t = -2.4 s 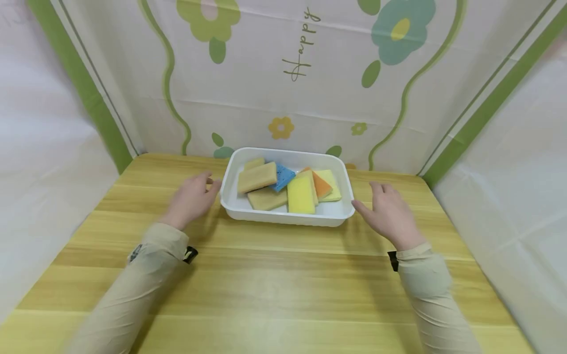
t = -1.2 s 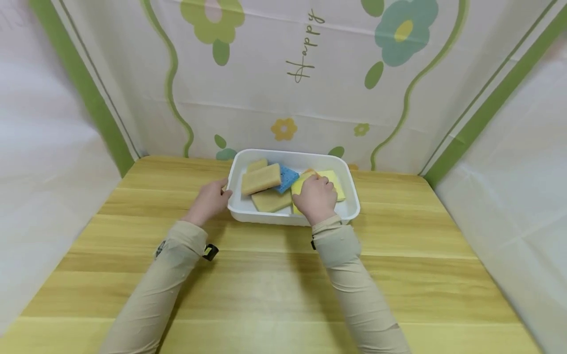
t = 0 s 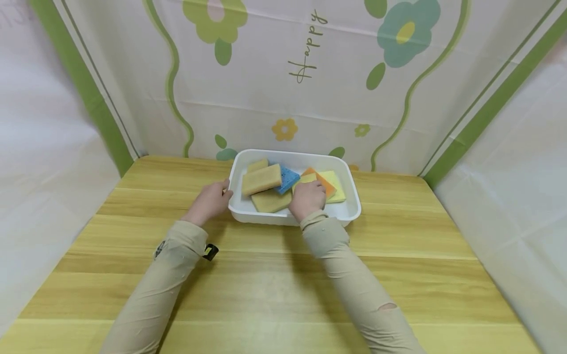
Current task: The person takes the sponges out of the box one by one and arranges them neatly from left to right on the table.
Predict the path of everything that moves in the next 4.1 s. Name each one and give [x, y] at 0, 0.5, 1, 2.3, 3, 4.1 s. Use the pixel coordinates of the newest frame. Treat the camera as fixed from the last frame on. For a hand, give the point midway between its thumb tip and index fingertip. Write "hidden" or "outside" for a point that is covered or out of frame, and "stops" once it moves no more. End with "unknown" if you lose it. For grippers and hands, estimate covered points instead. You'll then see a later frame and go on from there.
bright yellow sponge: [305, 195] [305, 195] [305, 195] [312, 191] [315, 182] [276, 215]
right hand: [302, 198] [299, 203] [301, 201] [312, 195] [315, 185] [277, 218]

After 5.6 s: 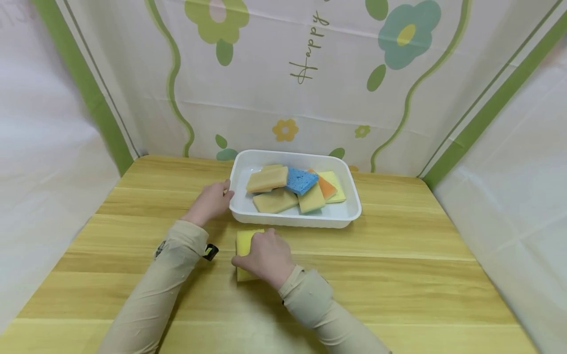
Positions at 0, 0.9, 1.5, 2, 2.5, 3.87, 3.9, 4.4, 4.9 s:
right hand: [244, 263] [236, 259] [233, 258] [234, 257] [238, 251] [296, 178] [296, 178] [296, 183] [295, 184]

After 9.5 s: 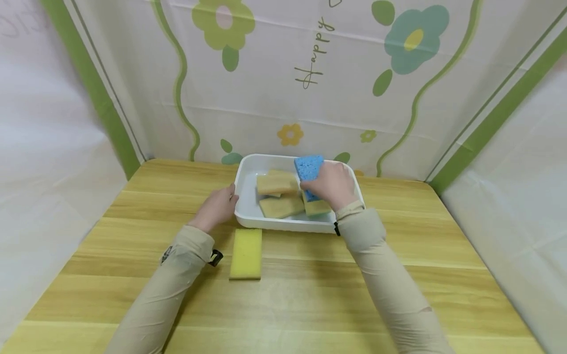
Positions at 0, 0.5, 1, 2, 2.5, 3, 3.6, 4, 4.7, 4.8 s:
blue sponge: [311, 177] [307, 199] [295, 225] [282, 259] [279, 255] stops
right hand: [312, 186] [306, 211] [296, 237] [277, 269] [273, 264] stops

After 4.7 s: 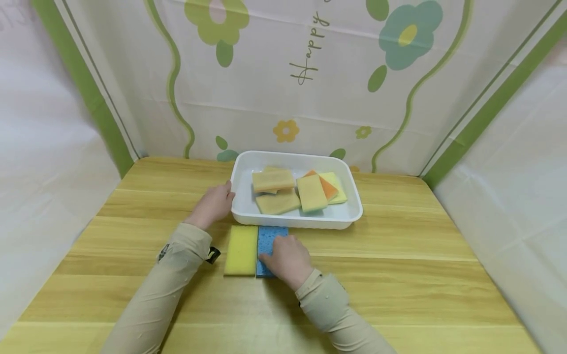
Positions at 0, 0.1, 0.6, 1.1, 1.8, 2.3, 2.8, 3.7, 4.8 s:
right hand: [267, 261] [268, 261] [268, 261] [281, 249] [314, 189] [310, 185] [301, 186] [303, 195] [304, 194]

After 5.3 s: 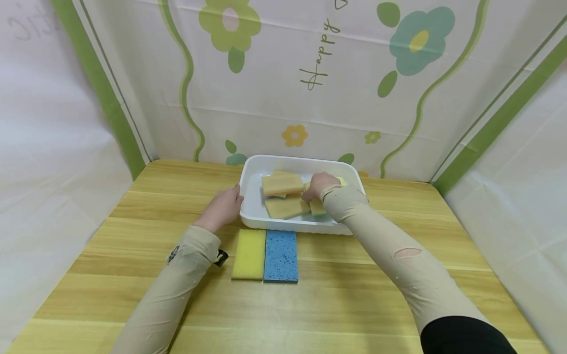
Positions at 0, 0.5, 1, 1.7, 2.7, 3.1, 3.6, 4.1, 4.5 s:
tan sponge with green underside: [319, 202] [319, 199] [319, 198] [326, 192] [321, 200] [322, 208] [330, 227] [325, 256] [322, 259]
right hand: [312, 197] [311, 196] [312, 195] [319, 190] [320, 203] [323, 212] [334, 233] [326, 256] [323, 260]

